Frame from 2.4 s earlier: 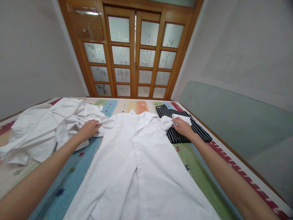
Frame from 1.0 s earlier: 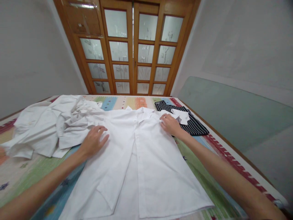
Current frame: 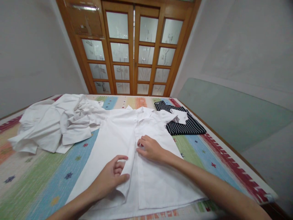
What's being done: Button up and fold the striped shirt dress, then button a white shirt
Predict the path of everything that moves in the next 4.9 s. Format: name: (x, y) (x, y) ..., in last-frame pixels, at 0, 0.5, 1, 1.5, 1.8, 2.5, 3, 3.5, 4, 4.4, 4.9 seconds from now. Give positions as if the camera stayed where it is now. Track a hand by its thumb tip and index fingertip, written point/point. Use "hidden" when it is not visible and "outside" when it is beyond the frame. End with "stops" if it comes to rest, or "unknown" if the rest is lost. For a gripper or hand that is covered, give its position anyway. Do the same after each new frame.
left hand: (130, 175)/(127, 161) (133, 199)/(142, 172) (137, 207)/(151, 183) (137, 214)/(143, 218) (142, 192)/(141, 191) (152, 189)/(147, 187) (99, 159)/(96, 161) (88, 166)/(84, 173) (82, 169)/(78, 173) (114, 196)/(113, 197) (135, 205)/(133, 213)
right hand: (138, 149)/(138, 147) (139, 156)/(135, 152) (147, 148)/(153, 153) (153, 148)/(147, 151) (154, 159)/(141, 150) (145, 152)/(137, 153) (143, 154)/(138, 153) (142, 155)/(138, 152) (142, 155)/(138, 153) (141, 155)/(137, 153) (141, 152)/(136, 149)

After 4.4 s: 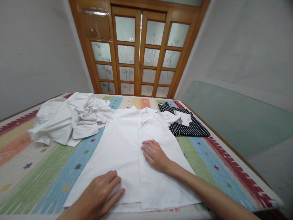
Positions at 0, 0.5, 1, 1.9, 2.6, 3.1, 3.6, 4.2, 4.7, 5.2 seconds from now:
white button-up shirt: (138, 147) (139, 147) (139, 147) (139, 146) (139, 146) (139, 147) (139, 141) (140, 138) stops
left hand: (119, 188)/(118, 188) (138, 198)/(137, 204) (138, 202)/(138, 207) (138, 195)/(134, 197) (117, 149)/(118, 139) (130, 110)/(130, 109) (135, 111)/(137, 112) (132, 109)/(135, 109) (131, 112)/(131, 110) (131, 112)/(131, 109)
right hand: (145, 153)/(141, 150) (144, 149)/(140, 146) (144, 150)/(140, 147) (143, 151)/(139, 142) (142, 150)/(140, 139) (146, 117)/(146, 119) (144, 108)/(143, 108) (143, 106)/(142, 108) (144, 106)/(144, 107) (137, 109)/(137, 108)

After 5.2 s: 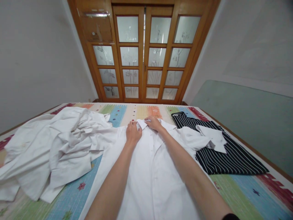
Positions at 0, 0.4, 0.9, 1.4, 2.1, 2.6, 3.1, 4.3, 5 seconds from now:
left hand: (138, 128)/(137, 124) (137, 128)/(137, 125) (137, 128)/(136, 125) (130, 127)/(132, 123) (126, 123)/(125, 125) (126, 122)/(125, 126) (129, 133)/(124, 132) (121, 124)/(121, 123) (121, 123)/(118, 122)
right hand: (146, 122)/(144, 121) (144, 121)/(143, 121) (144, 119)/(144, 119) (140, 120)/(140, 120) (140, 120)/(140, 120) stops

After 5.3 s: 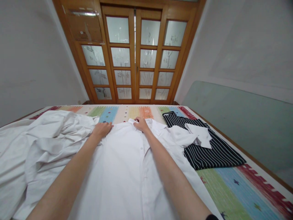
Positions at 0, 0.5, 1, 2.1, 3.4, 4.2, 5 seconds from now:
left hand: (112, 126)/(109, 126) (124, 125)/(124, 124) (130, 129)/(130, 128) (133, 136)/(133, 133) (134, 136)/(134, 133) (143, 143)/(141, 130) (141, 140)/(143, 134)
right hand: (135, 124)/(133, 122) (136, 122)/(134, 120) (135, 123)/(134, 123) (153, 123)/(151, 123) (149, 122)/(145, 120) (147, 123)/(146, 121) (169, 126)/(169, 126)

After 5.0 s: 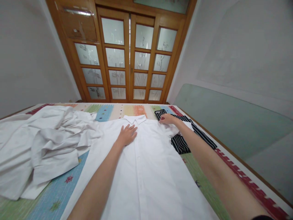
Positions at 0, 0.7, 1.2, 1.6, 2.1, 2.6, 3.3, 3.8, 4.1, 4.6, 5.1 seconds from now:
left hand: (136, 133)/(137, 128) (136, 133)/(138, 129) (142, 137)/(137, 128) unknown
right hand: (160, 122)/(160, 122) (165, 118)/(166, 119) (147, 122)/(147, 122) (140, 124)/(144, 120) (143, 128)/(146, 123) (146, 144)/(145, 136) (176, 131)/(171, 125) (179, 124)/(180, 125) (188, 124)/(188, 123) unknown

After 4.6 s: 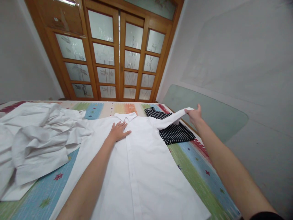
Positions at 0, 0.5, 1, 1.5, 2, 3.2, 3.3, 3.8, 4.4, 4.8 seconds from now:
left hand: (130, 132)/(127, 125) (130, 132)/(127, 125) (130, 132)/(128, 125) (130, 132)/(127, 125) (130, 132)/(127, 125) (130, 131)/(127, 125) (129, 129)/(128, 125) (125, 128)/(125, 124) stops

